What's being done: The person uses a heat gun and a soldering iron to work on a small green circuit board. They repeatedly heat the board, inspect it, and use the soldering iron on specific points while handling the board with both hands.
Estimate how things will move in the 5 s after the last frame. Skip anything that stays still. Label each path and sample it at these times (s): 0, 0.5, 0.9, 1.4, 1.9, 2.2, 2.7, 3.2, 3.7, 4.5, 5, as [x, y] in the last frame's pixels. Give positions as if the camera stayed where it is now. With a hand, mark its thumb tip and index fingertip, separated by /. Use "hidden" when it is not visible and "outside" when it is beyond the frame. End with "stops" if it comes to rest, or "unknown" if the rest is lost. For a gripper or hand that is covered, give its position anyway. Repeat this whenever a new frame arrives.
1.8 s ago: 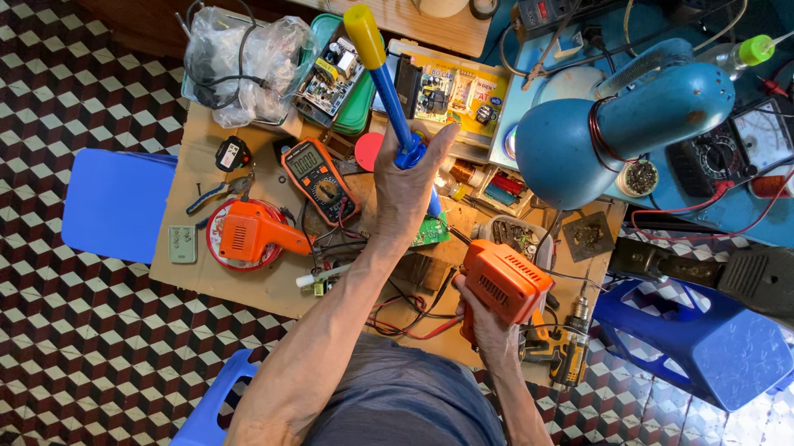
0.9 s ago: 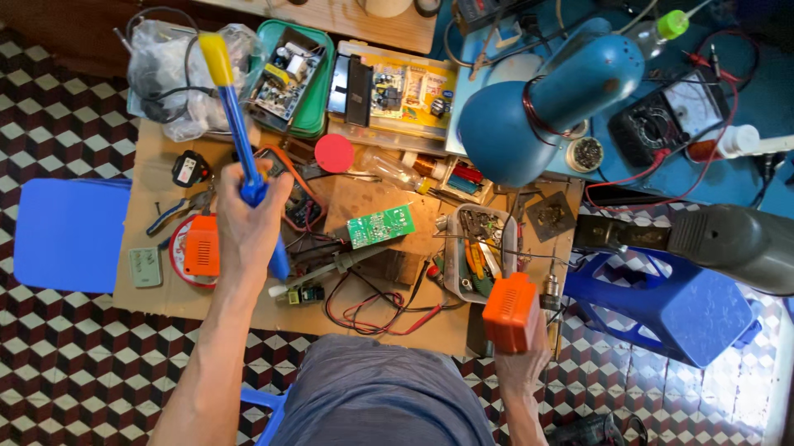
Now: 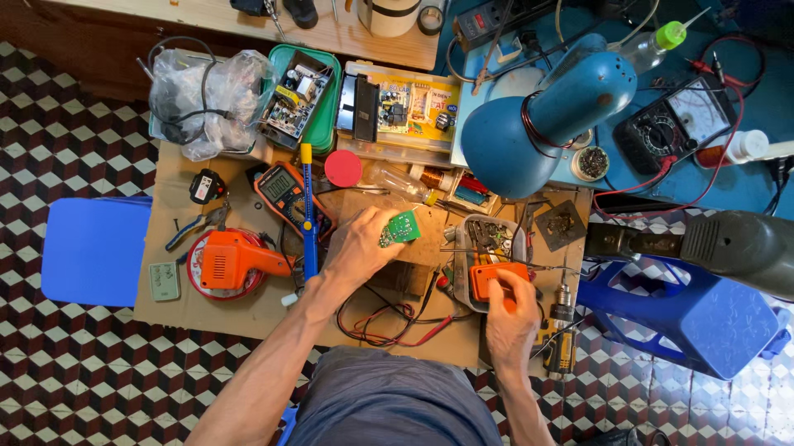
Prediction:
small green circuit board: [396, 230] [376, 237] [385, 241] [394, 241] [398, 240] [399, 240] [402, 246] [411, 246] [441, 238] [444, 226] [437, 230]
left hand: [403, 246]/[397, 212] [370, 238]/[387, 233] [378, 247]/[392, 226] [391, 247]/[403, 225] [398, 250]/[402, 226] [404, 258]/[406, 227] [409, 263]/[412, 236] [426, 265]/[419, 231] [447, 261]/[446, 216] [458, 247]/[447, 202] [451, 248]/[444, 215]
right hand: [494, 285]/[499, 274] [411, 226]/[402, 223] [401, 228]/[398, 224] [408, 228]/[409, 227] [414, 229]/[412, 227] [416, 231]/[411, 229] [425, 237]/[418, 235] [438, 240]/[431, 235] [461, 234]/[455, 226] [460, 226]/[456, 218] [462, 225]/[456, 220]

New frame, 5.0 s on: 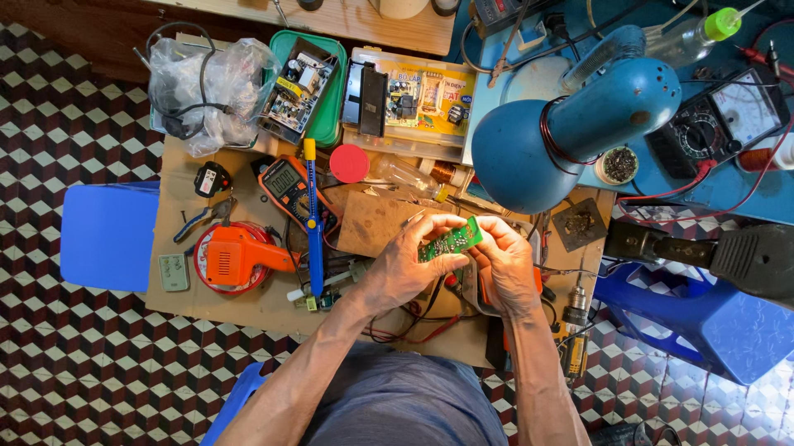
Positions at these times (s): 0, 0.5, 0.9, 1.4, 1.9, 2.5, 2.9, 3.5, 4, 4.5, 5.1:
small green circuit board: [449, 242] [434, 229] [435, 237] [437, 241] [440, 242] [444, 244] [440, 244] [441, 247] [442, 249] [443, 250] [434, 250]
left hand: [463, 262]/[458, 223] [427, 236]/[436, 211] [434, 246]/[440, 214] [438, 250]/[442, 217] [452, 262]/[445, 222] [457, 265]/[449, 229] [455, 264]/[449, 230] [455, 267]/[445, 231] [458, 271]/[444, 232] [457, 272]/[446, 229] [446, 272]/[440, 227]
right hand: [477, 229]/[472, 222] [485, 224]/[487, 201] [460, 221]/[476, 193] [456, 221]/[468, 191] [467, 231]/[473, 205] [469, 236]/[464, 225] [467, 237]/[460, 230] [464, 240]/[457, 233] stops

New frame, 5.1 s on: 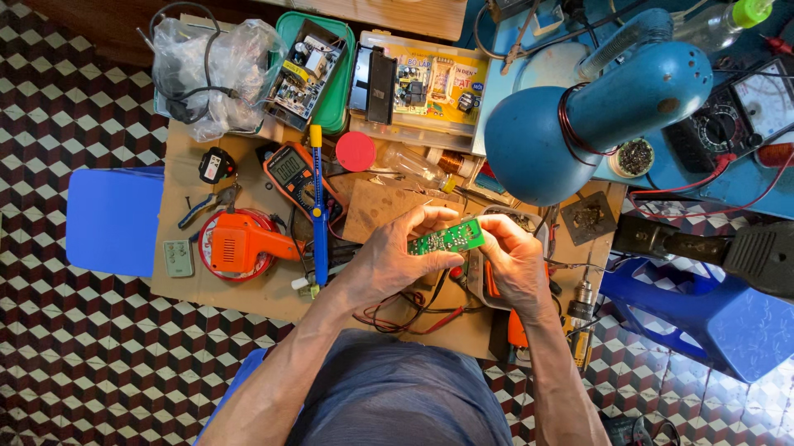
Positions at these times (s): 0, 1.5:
left hand: [459, 262]/[452, 216] [445, 241]/[454, 220]

